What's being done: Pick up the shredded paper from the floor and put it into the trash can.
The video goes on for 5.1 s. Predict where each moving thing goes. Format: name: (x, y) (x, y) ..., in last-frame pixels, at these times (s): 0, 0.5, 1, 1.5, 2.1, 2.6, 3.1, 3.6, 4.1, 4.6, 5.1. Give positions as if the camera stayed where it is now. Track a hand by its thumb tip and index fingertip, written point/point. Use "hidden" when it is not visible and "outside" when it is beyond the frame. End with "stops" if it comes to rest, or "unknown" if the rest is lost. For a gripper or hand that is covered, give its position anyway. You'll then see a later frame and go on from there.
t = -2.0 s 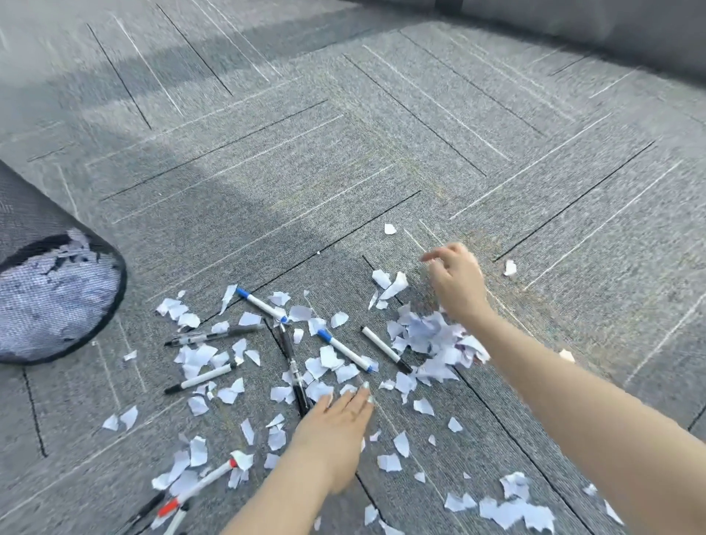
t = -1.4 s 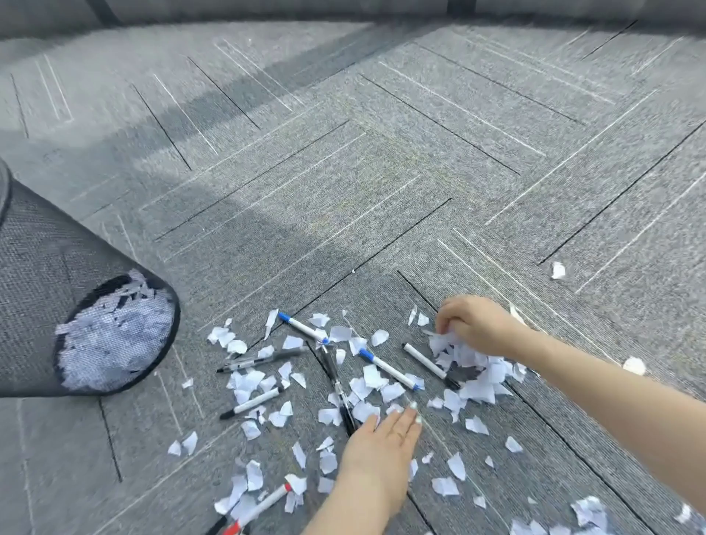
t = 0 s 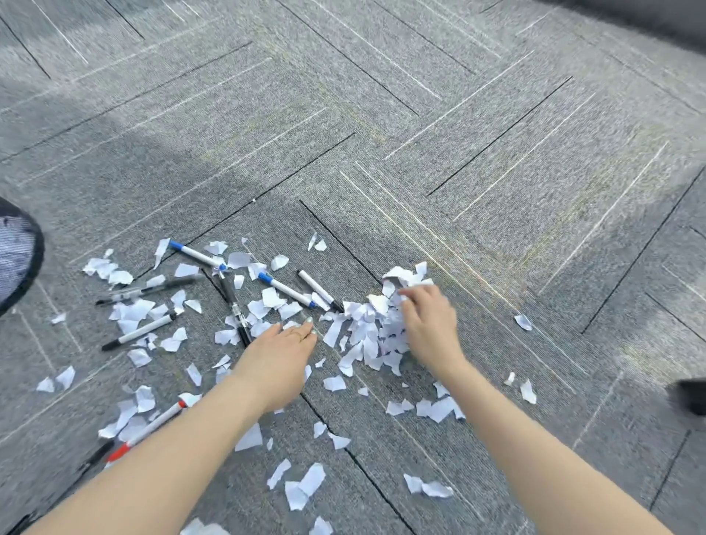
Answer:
handful of white paper scraps: (377, 325) (350, 357) (339, 352) (332, 366) (376, 364) (342, 364) outside outside outside hidden hidden
handful of white paper scraps: (270, 309) (270, 309) (270, 309) (270, 309) (293, 331) (260, 326) outside outside hidden hidden hidden
left hand: (290, 355)/(325, 317) (294, 336)/(313, 324) (275, 393)/(280, 354) (283, 347)/(246, 288) (313, 358)/(312, 329) (274, 315)/(273, 324) outside outside outside outside outside
right hand: (405, 296)/(399, 289) (350, 351)/(344, 334) (325, 355)/(333, 337) (307, 362)/(312, 375) (354, 352)/(358, 379) (306, 357)/(317, 382) outside outside outside outside outside

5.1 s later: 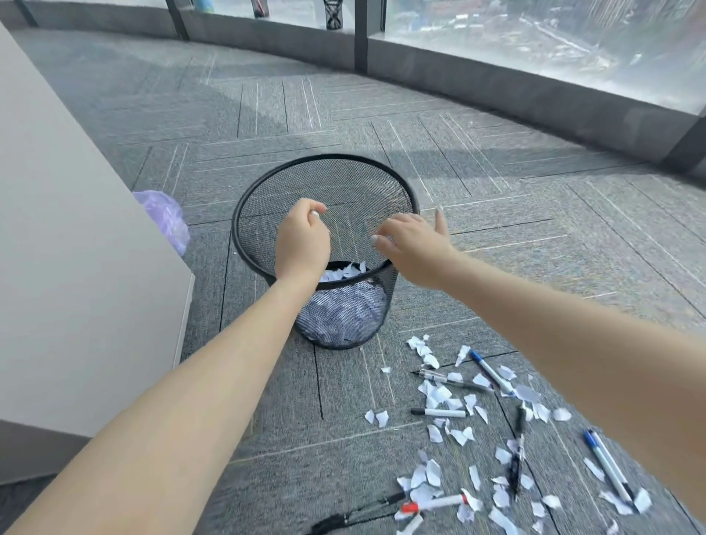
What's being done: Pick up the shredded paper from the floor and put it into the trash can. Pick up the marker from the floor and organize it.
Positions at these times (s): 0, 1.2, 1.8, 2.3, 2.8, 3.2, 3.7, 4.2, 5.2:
white marker with blue cap: (492, 373) (492, 373) (492, 373) (492, 373) (492, 373) (492, 373) (492, 373) (499, 382) (361, 419)
white marker with blue cap: (606, 466) (606, 466) (606, 466) (606, 466) (606, 466) (606, 466) (588, 452) (614, 469) (363, 426)
white marker with black cap: (612, 462) (612, 462) (612, 462) (612, 462) (612, 462) (612, 462) (597, 453) (627, 473) (366, 429)
white marker with black cap: (439, 413) (439, 413) (455, 416) (371, 472) (366, 482) (362, 491) stops
gray translucent pen: (452, 382) (471, 380) (457, 407) (379, 464) (364, 474) (352, 482) stops
black pen: (518, 450) (518, 450) (521, 435) (443, 458) (408, 452) (370, 452) (374, 461) stops
left hand: (308, 210)/(326, 207) (467, 375)/(470, 378) (444, 408)/(445, 407) (376, 472)/(370, 466) (392, 462)/(392, 439) (354, 458)/(353, 454) (453, 397)/(454, 396) (491, 366)/(502, 365) (350, 427)/(348, 422)
right hand: (372, 234)/(380, 246) (528, 447)/(536, 442) (531, 472)/(537, 479) (469, 466)/(471, 465) (425, 449)/(422, 450) (609, 463)/(626, 456) (615, 470)/(617, 477) (619, 485)/(612, 492) (441, 461)/(444, 419)

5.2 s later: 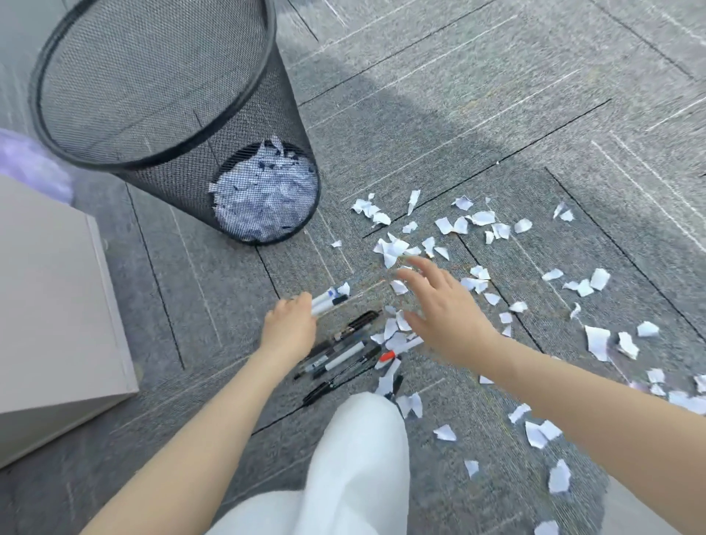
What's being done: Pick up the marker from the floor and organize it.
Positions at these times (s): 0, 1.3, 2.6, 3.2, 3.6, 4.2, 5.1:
white marker with blue cap: (322, 299) (313, 326) stops
white marker with blue cap: (325, 304) (315, 333) stops
white marker with black cap: (330, 306) (323, 338) stops
handful of white paper scraps: (392, 249) (392, 249) (398, 260) (473, 278) (497, 275) (545, 278) (575, 324)
handful of white paper scraps: hidden hidden outside outside outside outside (687, 387)
left hand: (312, 310)/(310, 306) (334, 237)/(337, 242) (440, 271)/(453, 255) (481, 299)/(490, 255) (469, 274)/(483, 271) (563, 263)/(544, 271) (594, 316)/(577, 333)
right hand: (402, 309)/(397, 270) (460, 350)/(453, 319) (498, 356)/(495, 326) (525, 371)/(521, 340) (577, 385)/(561, 359) outside outside

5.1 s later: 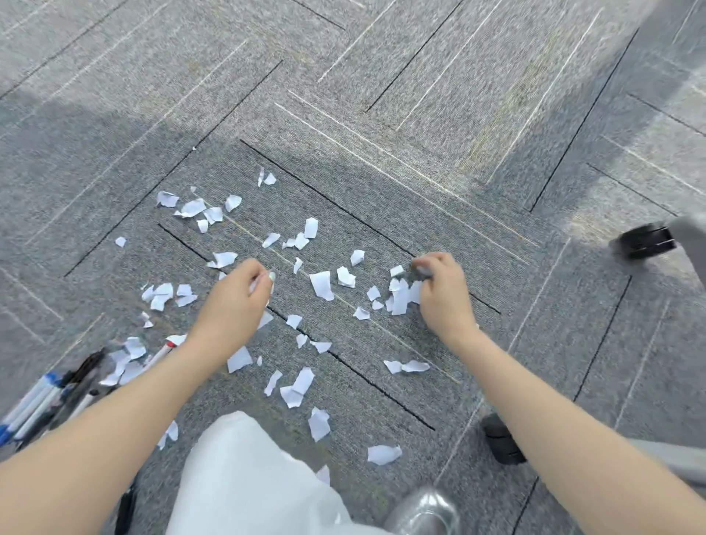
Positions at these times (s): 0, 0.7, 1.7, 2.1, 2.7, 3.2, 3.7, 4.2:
handful of white paper scraps: (263, 283) (257, 296) (228, 305) (181, 289) hidden outside hidden hidden
handful of white paper scraps: (404, 291) (387, 300) (313, 309) (300, 313) outside outside outside hidden
left hand: (271, 270)/(266, 290) (258, 286)/(254, 305) (224, 299)/(226, 316) (178, 275)/(179, 295) unknown
right hand: (427, 276)/(412, 262) (412, 290)/(423, 274) (288, 319)/(321, 275) (281, 300)/(287, 296) outside outside outside outside

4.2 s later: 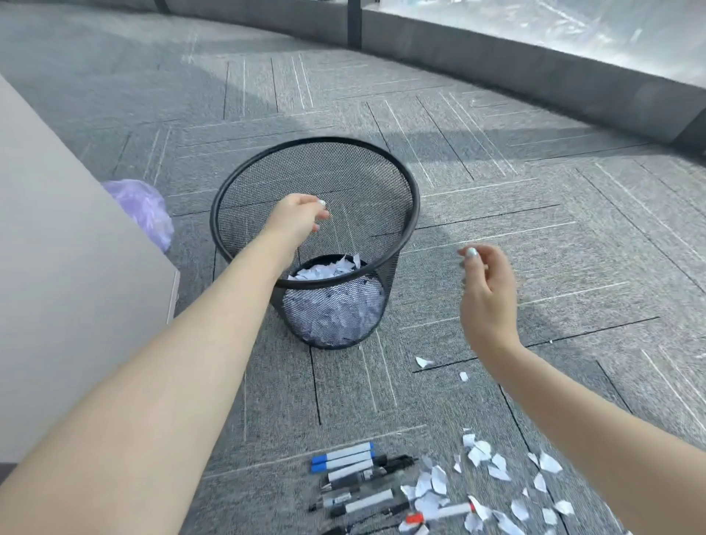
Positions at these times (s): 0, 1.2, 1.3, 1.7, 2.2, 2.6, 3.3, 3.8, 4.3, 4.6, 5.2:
handful of white paper scraps: hidden (426, 370) (429, 370) (473, 382) (515, 371) (516, 376) (540, 395) (512, 416) (508, 441) (490, 448) (487, 460)
handful of white paper scraps: hidden hidden hidden hidden hidden hidden hidden (569, 413) (537, 418) (532, 422) (543, 499)
left hand: (319, 207)/(320, 199) (421, 366)/(427, 361) (419, 366)/(427, 364) (463, 377)/(470, 375) (510, 378)/(518, 367) (508, 365)/(517, 369) (532, 380)/(534, 383) (516, 411)/(515, 415) (511, 436)/(514, 440) (490, 436)/(493, 440) (499, 466)/(493, 470)
right hand: (469, 249)/(456, 250) (584, 475)/(576, 460) (595, 490)/(587, 472) (596, 472)/(585, 452) (604, 506)/(591, 489) (622, 526)/(609, 514) (633, 466)/(620, 456) (588, 406)/(584, 395) (534, 409)/(528, 398) (534, 411)/(531, 392) (540, 465)/(526, 463)

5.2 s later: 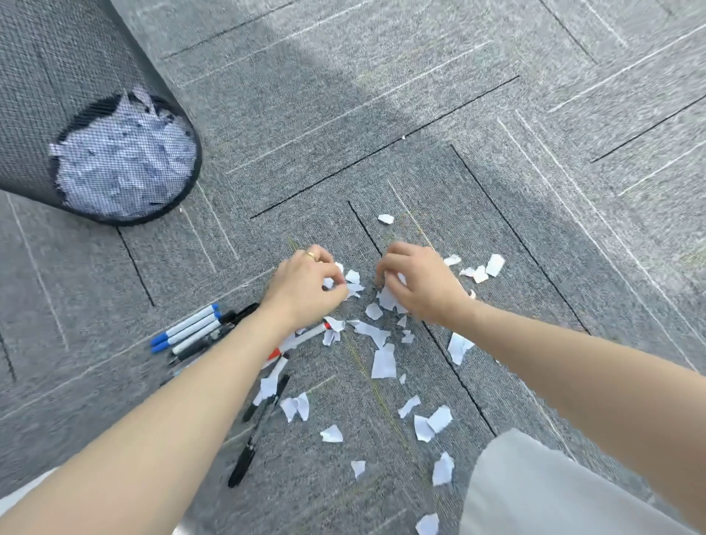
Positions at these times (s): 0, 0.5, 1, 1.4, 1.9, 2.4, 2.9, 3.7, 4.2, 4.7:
black mesh trash can: (94, 116) (94, 116) (94, 116) (94, 116) (94, 116) (94, 116) (94, 116) outside outside (445, 30)
handful of white paper scraps: (336, 280) (339, 277) (369, 304) (379, 314) (390, 279) outside outside hidden hidden hidden
handful of white paper scraps: (390, 296) (406, 302) (413, 304) (444, 305) (415, 300) outside outside hidden hidden hidden
left hand: (347, 281)/(344, 287) (348, 276)/(339, 252) (385, 336)/(366, 285) (396, 310)/(374, 284) (398, 271)/(385, 276) outside outside outside outside (451, 62)/(433, 52)
right hand: (384, 266)/(375, 270) (427, 283)/(411, 276) (380, 327)/(384, 297) (399, 312)/(393, 293) (428, 291)/(412, 272) outside outside outside outside outside/(520, 41)

